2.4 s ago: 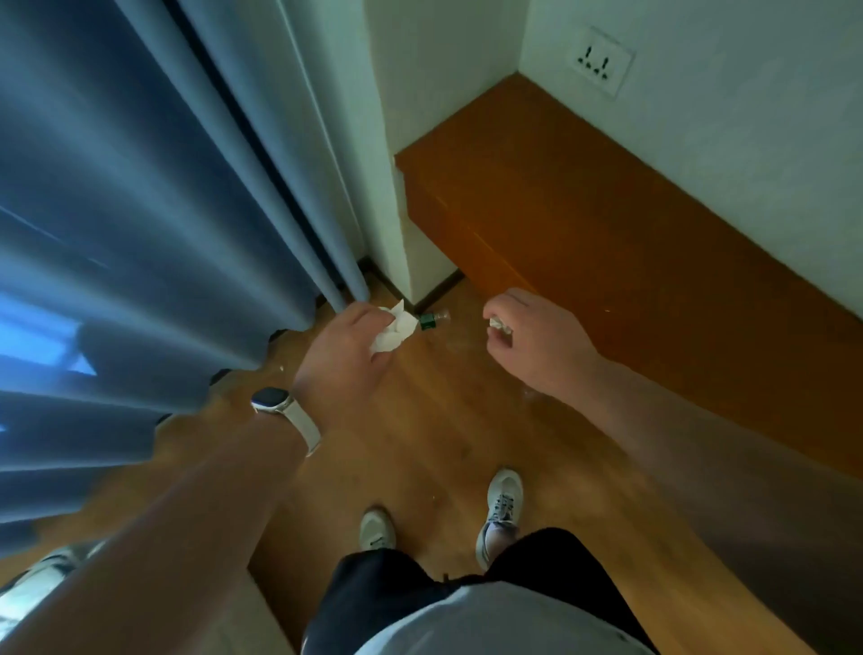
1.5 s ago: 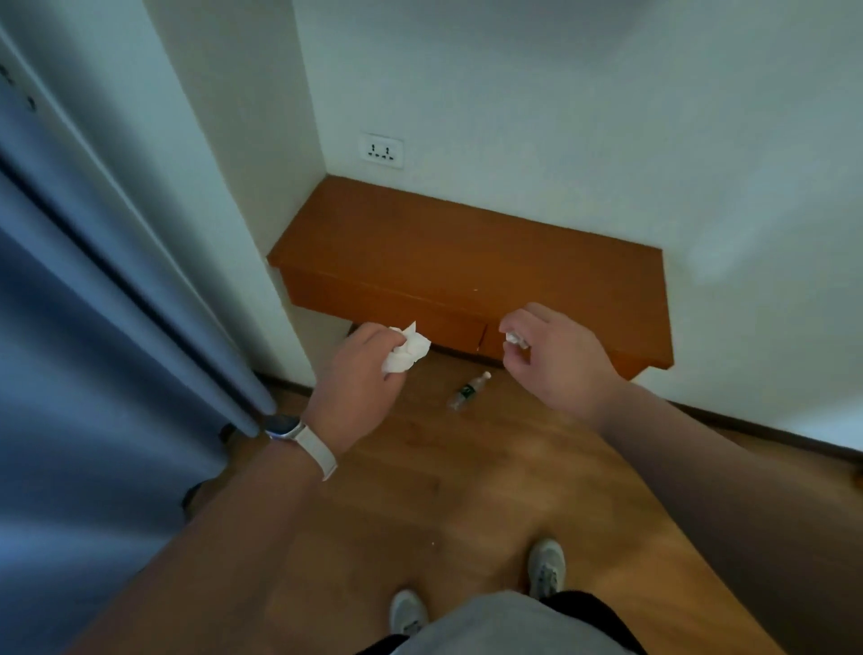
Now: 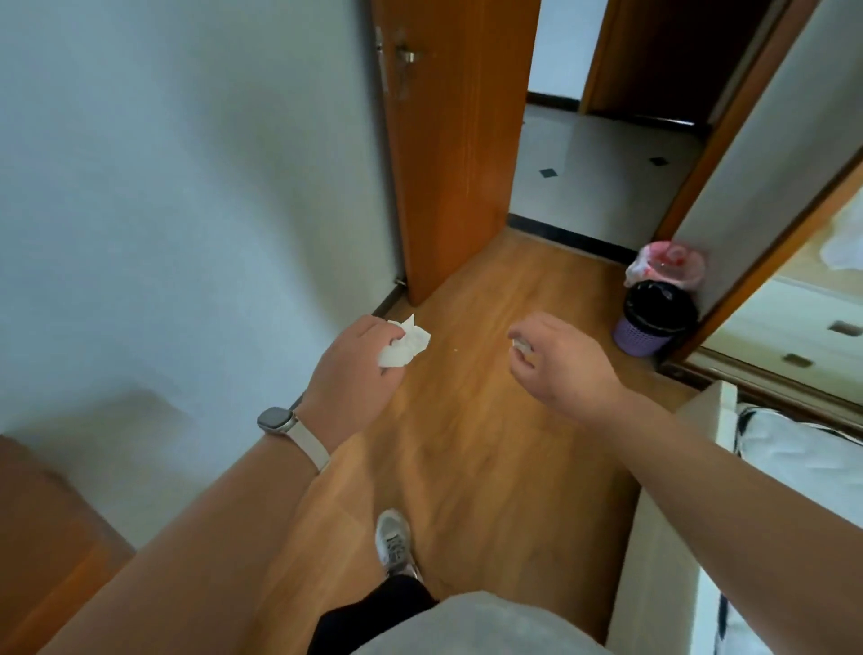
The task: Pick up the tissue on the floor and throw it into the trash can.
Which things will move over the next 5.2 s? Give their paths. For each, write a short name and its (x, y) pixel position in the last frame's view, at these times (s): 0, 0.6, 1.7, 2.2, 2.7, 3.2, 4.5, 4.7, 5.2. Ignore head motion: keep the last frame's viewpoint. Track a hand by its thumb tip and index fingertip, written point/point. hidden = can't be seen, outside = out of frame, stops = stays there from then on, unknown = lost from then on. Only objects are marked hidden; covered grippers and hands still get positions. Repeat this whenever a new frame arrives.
large crumpled white tissue: (405, 344) (443, 216) (596, 134) (669, 133) (704, 139) (692, 212) (678, 253) (678, 253) hidden
small white tissue wad: (520, 346) (541, 230) (678, 151) (730, 156) (739, 154) (711, 227) hidden hidden hidden
left hand: (399, 359)/(398, 340) (438, 225)/(444, 214) (591, 143)/(598, 132) (659, 139)/(671, 132) (691, 142)/(703, 139) (682, 213)/(689, 213) (666, 262)/(677, 260) (683, 233)/(697, 231) (715, 156)/(732, 154)
right hand: (511, 351)/(507, 338) (530, 232)/(532, 221) (668, 151)/(673, 145) (724, 153)/(727, 149) (736, 152)/(739, 151) (708, 225)/(712, 224) (684, 278)/(690, 283) (696, 249)/(706, 254) (731, 166)/(749, 177)

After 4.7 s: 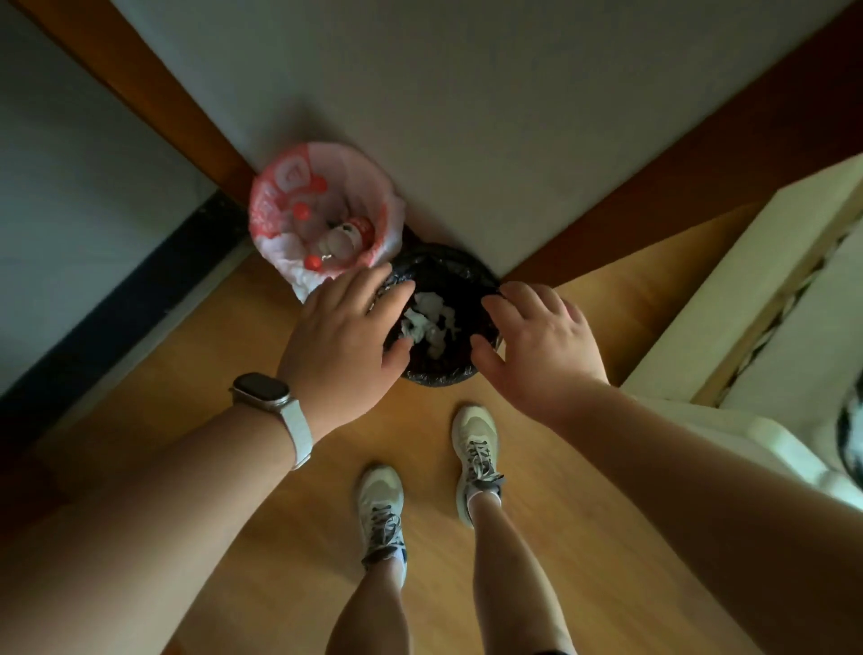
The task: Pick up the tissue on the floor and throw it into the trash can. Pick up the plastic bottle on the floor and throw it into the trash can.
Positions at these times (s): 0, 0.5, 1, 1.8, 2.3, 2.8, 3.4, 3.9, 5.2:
left hand: (406, 335)/(404, 279) (406, 624)/(418, 336) unknown
right hand: (480, 337)/(490, 304) outside unknown

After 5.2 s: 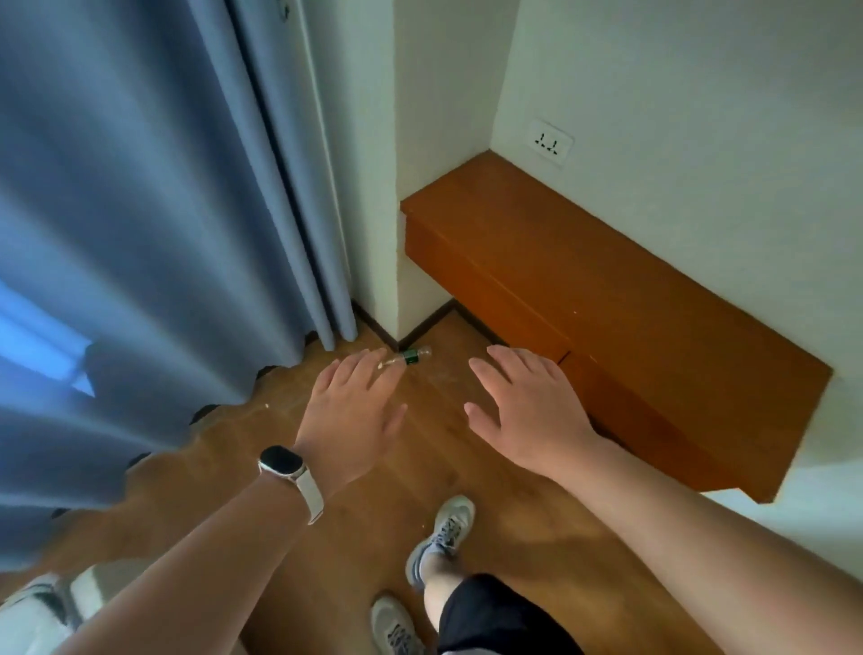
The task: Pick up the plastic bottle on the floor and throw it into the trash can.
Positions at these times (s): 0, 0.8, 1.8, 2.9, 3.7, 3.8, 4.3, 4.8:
clear plastic bottle with green label: (410, 357) (410, 357) (412, 356) (432, 372) (395, 315) (397, 294) (434, 185) (525, 149)
clear plastic bottle with green label: hidden hidden (522, 409) (500, 408) (445, 338) (448, 321) (515, 243) (607, 261)
left hand: (402, 409)/(401, 364) (428, 326)/(433, 297) (416, 366)/(413, 354) (430, 380)/(430, 362) (402, 317)/(400, 298) (404, 294)/(401, 272) (431, 180)/(427, 144) (512, 145)/(528, 95)
right hand: (464, 400)/(471, 359) (480, 328)/(486, 315) (486, 413)/(496, 404) (485, 411)/(496, 392) (429, 327)/(446, 313) (430, 305)/(449, 290) (473, 185)/(520, 168) (556, 168)/(632, 157)

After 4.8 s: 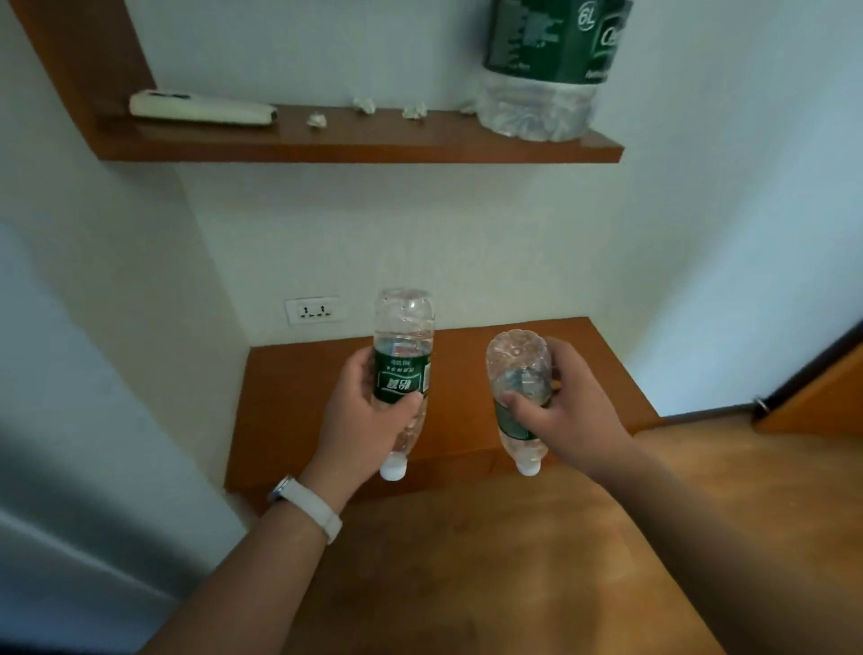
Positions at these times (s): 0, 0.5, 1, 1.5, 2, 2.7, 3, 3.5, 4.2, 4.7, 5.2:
clear plastic bottle with green label: (402, 377) (691, 352) outside outside outside outside outside outside outside outside outside
clear plastic bottle with green label: (522, 397) (825, 404) outside outside outside outside outside outside outside outside outside
left hand: (419, 397)/(389, 346) (702, 376)/(681, 321) outside outside outside outside outside outside outside outside outside
right hand: (501, 398)/(527, 342) (814, 387)/(842, 344) outside outside outside outside outside outside outside outside outside

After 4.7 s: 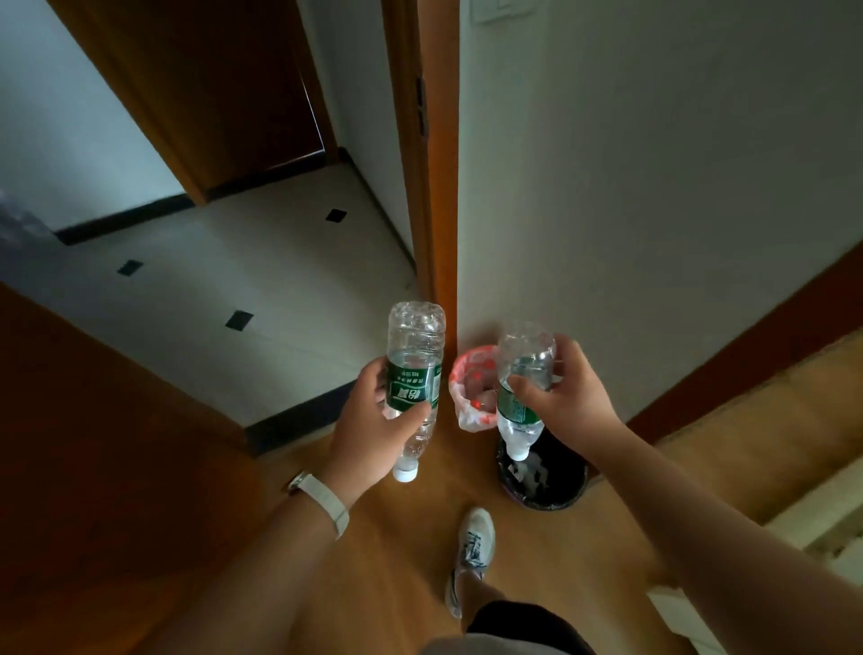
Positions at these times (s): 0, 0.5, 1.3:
clear plastic bottle with green label: (413, 385) (444, 288) (473, 356)
clear plastic bottle with green label: (523, 389) (526, 312) (500, 373)
left hand: (431, 406)/(402, 359) (455, 304)/(441, 271) (475, 362)/(476, 353)
right hand: (508, 378)/(535, 343) (513, 302)/(539, 283) (496, 354)/(516, 358)

